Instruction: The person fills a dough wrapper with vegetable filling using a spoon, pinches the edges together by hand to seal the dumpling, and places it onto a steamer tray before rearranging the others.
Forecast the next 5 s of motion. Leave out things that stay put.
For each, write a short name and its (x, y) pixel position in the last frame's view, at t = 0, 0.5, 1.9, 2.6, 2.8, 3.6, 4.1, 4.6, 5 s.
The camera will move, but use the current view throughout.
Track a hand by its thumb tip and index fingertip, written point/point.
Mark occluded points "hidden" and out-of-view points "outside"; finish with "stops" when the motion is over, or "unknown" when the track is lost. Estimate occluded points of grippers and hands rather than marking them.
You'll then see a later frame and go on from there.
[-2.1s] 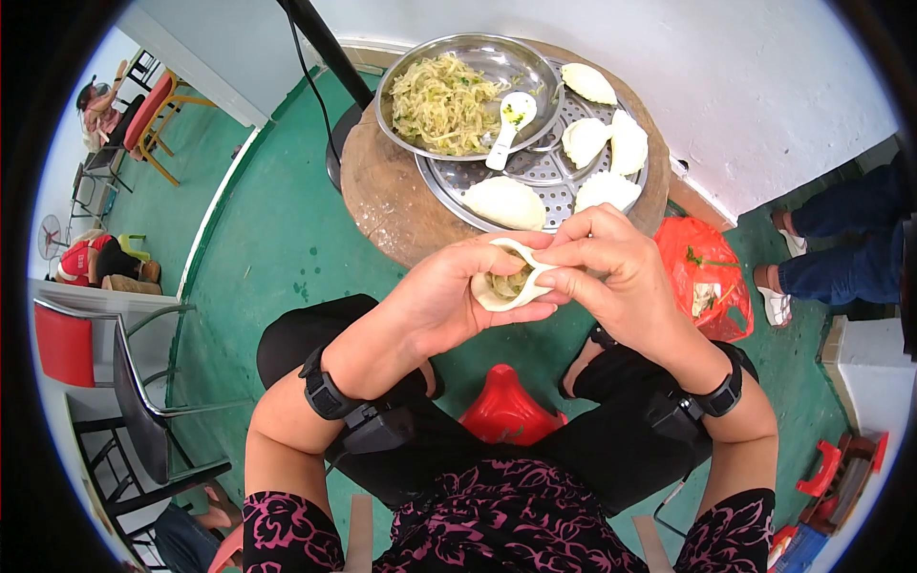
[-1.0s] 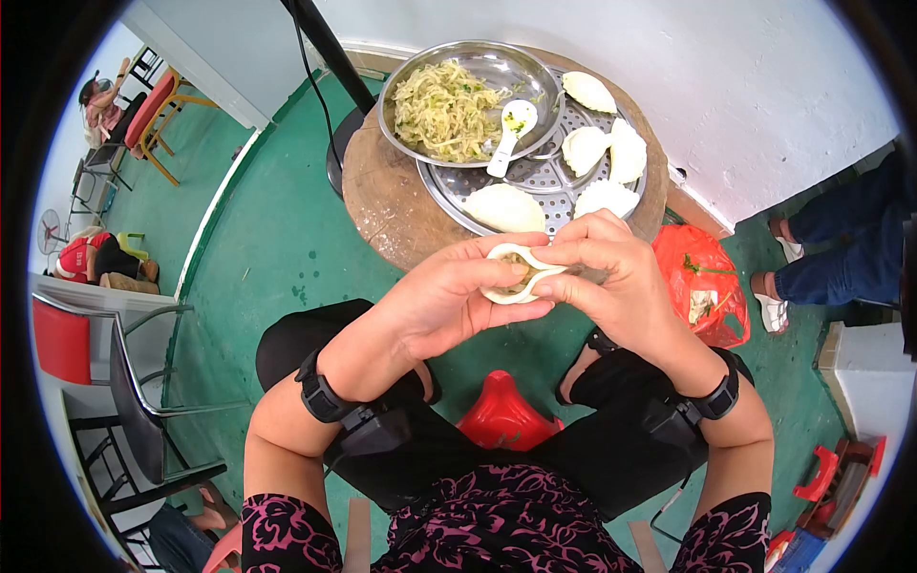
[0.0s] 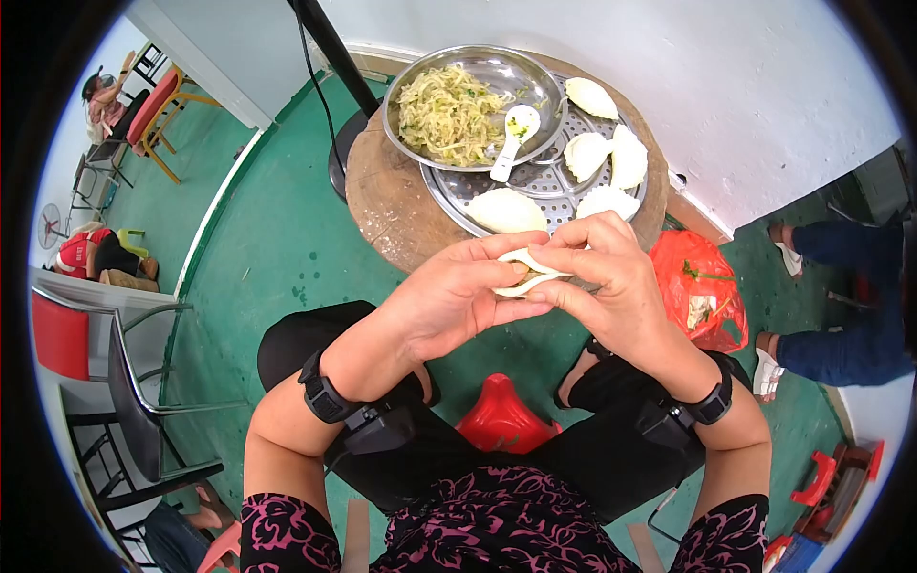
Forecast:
white filled dumpling: (527, 272) (528, 274) (522, 273) (515, 272) (514, 270) (505, 272) (493, 264) (521, 228) (532, 223)
left hand: (525, 264)/(554, 240) (525, 264)/(552, 243) (468, 186)/(564, 233) (441, 180)/(551, 227) (429, 177)/(525, 218) (417, 175)/(546, 211) (420, 170)/(550, 210) (436, 177)/(523, 193) (533, 239)/(537, 211)
right hand: (545, 294)/(535, 255) (546, 284)/(551, 270) (525, 294)/(518, 251) (514, 296)/(505, 254) (515, 288)/(506, 254) (496, 286)/(496, 257) (510, 281)/(503, 253) (578, 210)/(553, 193) (571, 217)/(556, 206)

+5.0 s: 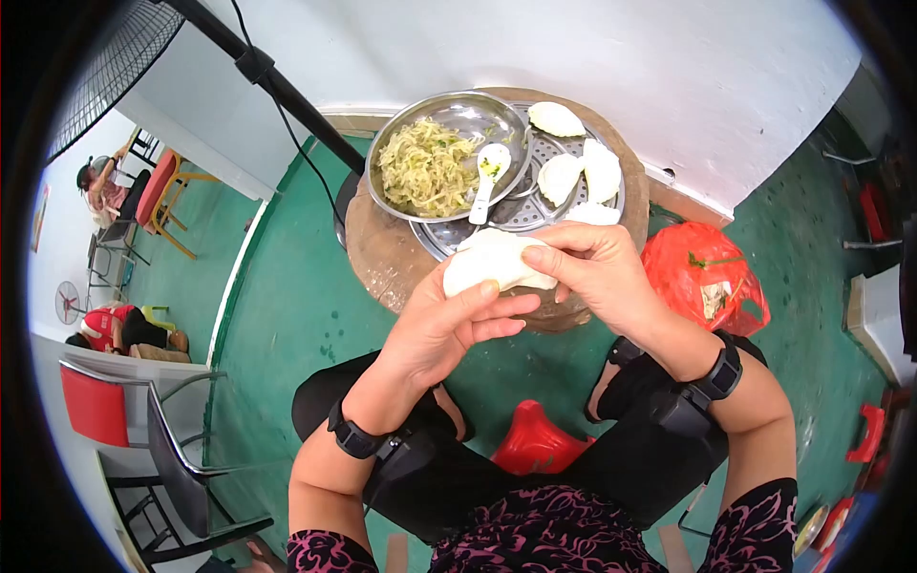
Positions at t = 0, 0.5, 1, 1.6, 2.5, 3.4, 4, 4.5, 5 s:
white filled dumpling: (497, 262) (493, 268) (502, 277) (470, 250) (461, 235) (439, 221) (437, 224) (370, 205) (418, 200)
left hand: (495, 278)/(505, 249) (477, 265)/(500, 246) (492, 262)/(510, 242) (451, 229)/(473, 218) (453, 233)/(464, 214) (414, 217)/(438, 203) (420, 222)/(438, 206) (349, 203)/(368, 192) (391, 196)/(424, 184)
right hand: (529, 250)/(518, 242) (509, 239)/(508, 250) (496, 242)/(503, 255) (494, 232)/(519, 270) (498, 225)/(511, 268) (472, 270)/(488, 289) (489, 239)/(487, 264) (466, 160)/(482, 160) (454, 205)/(465, 246)

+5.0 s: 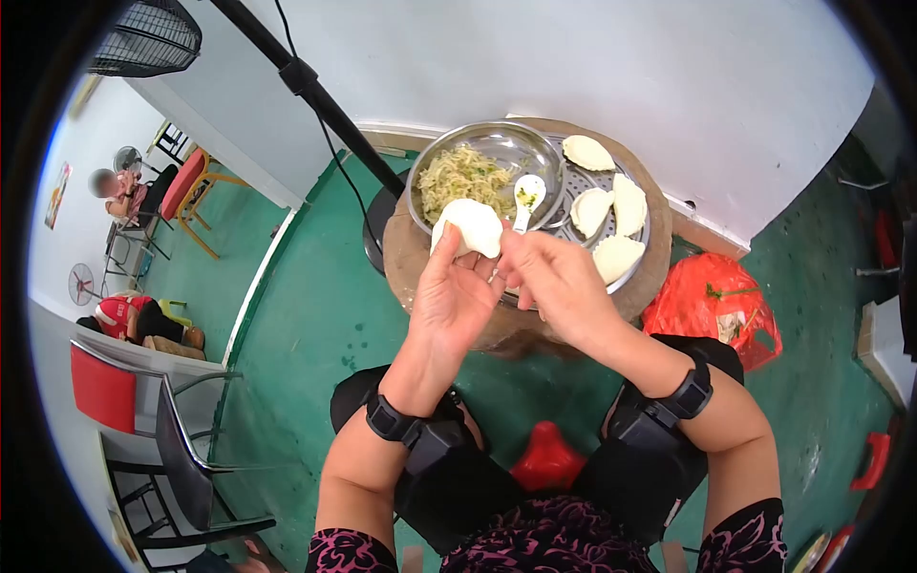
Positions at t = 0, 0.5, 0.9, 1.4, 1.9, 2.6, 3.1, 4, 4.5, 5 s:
white filled dumpling: (470, 228) (483, 228) (487, 241) (487, 244) (481, 243) (497, 250) (495, 248) (498, 255) (490, 253) (504, 261)
left hand: (447, 222)/(474, 213) (470, 232)/(484, 220) (477, 241)/(494, 228) (481, 246)/(489, 229) (485, 250)/(482, 227) (492, 253)/(501, 234) (489, 249)/(496, 225) (491, 249)/(493, 231) (480, 244)/(488, 226) (487, 246)/(507, 235)
right hand: (509, 237)/(513, 273) (530, 235)/(523, 287) (524, 255)/(539, 272) (527, 253)/(543, 273) (526, 254)/(544, 276) (536, 261)/(557, 276) (537, 264)/(554, 285) (535, 272)/(552, 286) (531, 279)/(549, 295) (531, 277)/(554, 285)

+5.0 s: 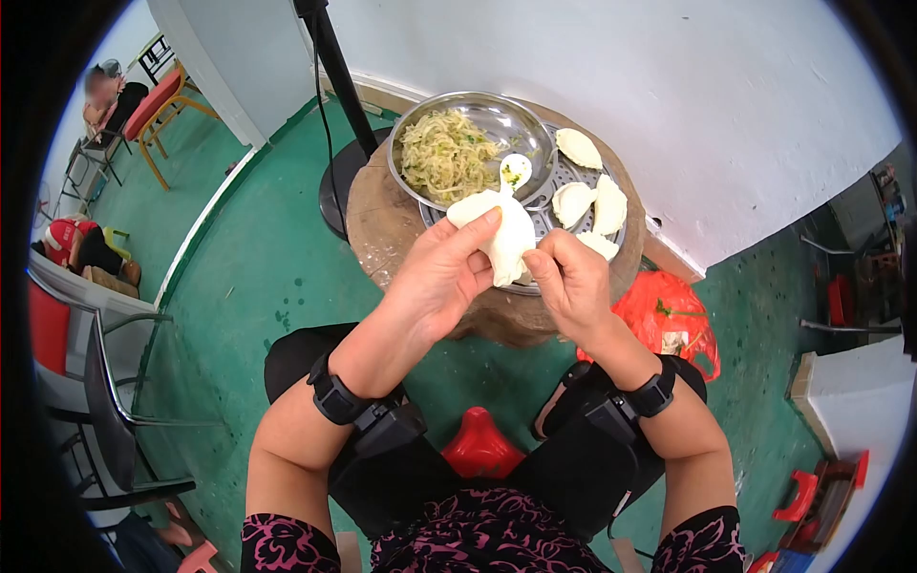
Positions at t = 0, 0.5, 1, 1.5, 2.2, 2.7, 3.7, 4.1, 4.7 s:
white filled dumpling: (499, 229) (497, 225) (501, 237) (504, 234) (505, 240) (509, 232) (512, 244) (504, 236) (515, 247)
left hand: (487, 209)/(504, 203) (491, 209)/(496, 196) (488, 210)/(508, 211) (500, 213)/(509, 205) (502, 219)/(512, 214) (502, 212)/(515, 198) (508, 221)/(520, 212) (494, 210)/(508, 201) (515, 227)/(527, 216)
right hand: (526, 250)/(543, 265) (526, 247)/(541, 269) (520, 260)/(537, 272) (527, 247)/(543, 272) (523, 259)/(541, 272) (533, 249)/(546, 269) (533, 254)/(546, 278) (545, 256)/(550, 281) (540, 250)/(553, 273)

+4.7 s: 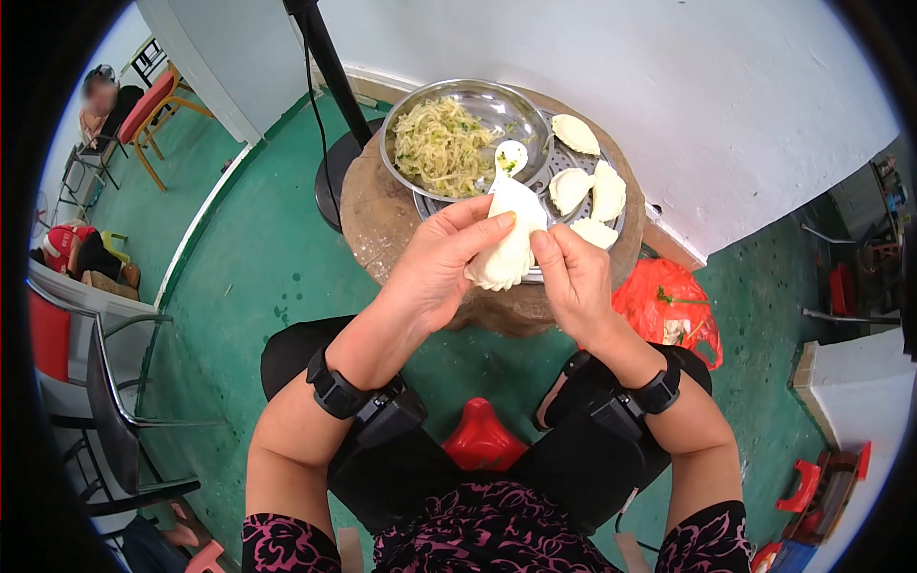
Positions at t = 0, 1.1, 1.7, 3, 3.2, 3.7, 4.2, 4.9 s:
white filled dumpling: (509, 233) (512, 238) (508, 248) (513, 258) (512, 258) (506, 256) (510, 270) (506, 268)
left hand: (508, 213)/(521, 202) (516, 224)/(523, 205) (506, 219)/(524, 211) (519, 239)/(535, 223) (528, 252)/(538, 223) (512, 237)/(527, 215) (529, 258)/(541, 236) (517, 248)/(531, 235)
right hand: (535, 237)/(549, 261) (540, 235)/(551, 259) (541, 237)/(548, 254) (545, 238)/(555, 257) (544, 237)/(556, 261) (557, 229)/(557, 245) (546, 240)/(560, 263) (551, 236)/(552, 255)

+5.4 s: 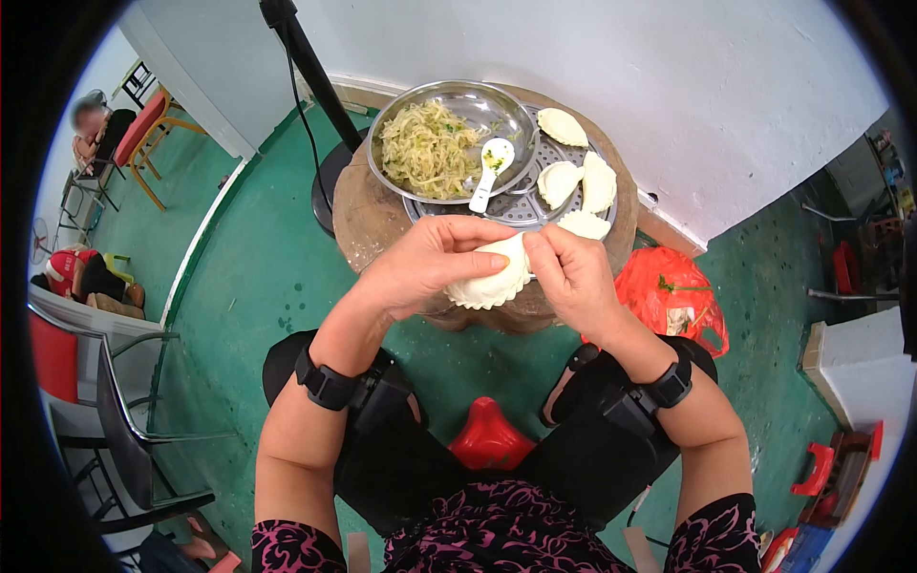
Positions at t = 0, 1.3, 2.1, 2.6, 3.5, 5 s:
white filled dumpling: (490, 272) (480, 286) (478, 306) (488, 266) (501, 256) (558, 186)
left hand: (503, 263)/(523, 238) (493, 265)/(506, 255) (495, 287)/(501, 279) (500, 243)/(505, 233) (468, 195)/(514, 208) (469, 151)/(449, 122)
right hand: (529, 239)/(543, 265) (544, 234)/(548, 275) (513, 280)/(531, 297) (528, 230)/(511, 234) (505, 241)/(509, 201) (583, 181)/(547, 170)

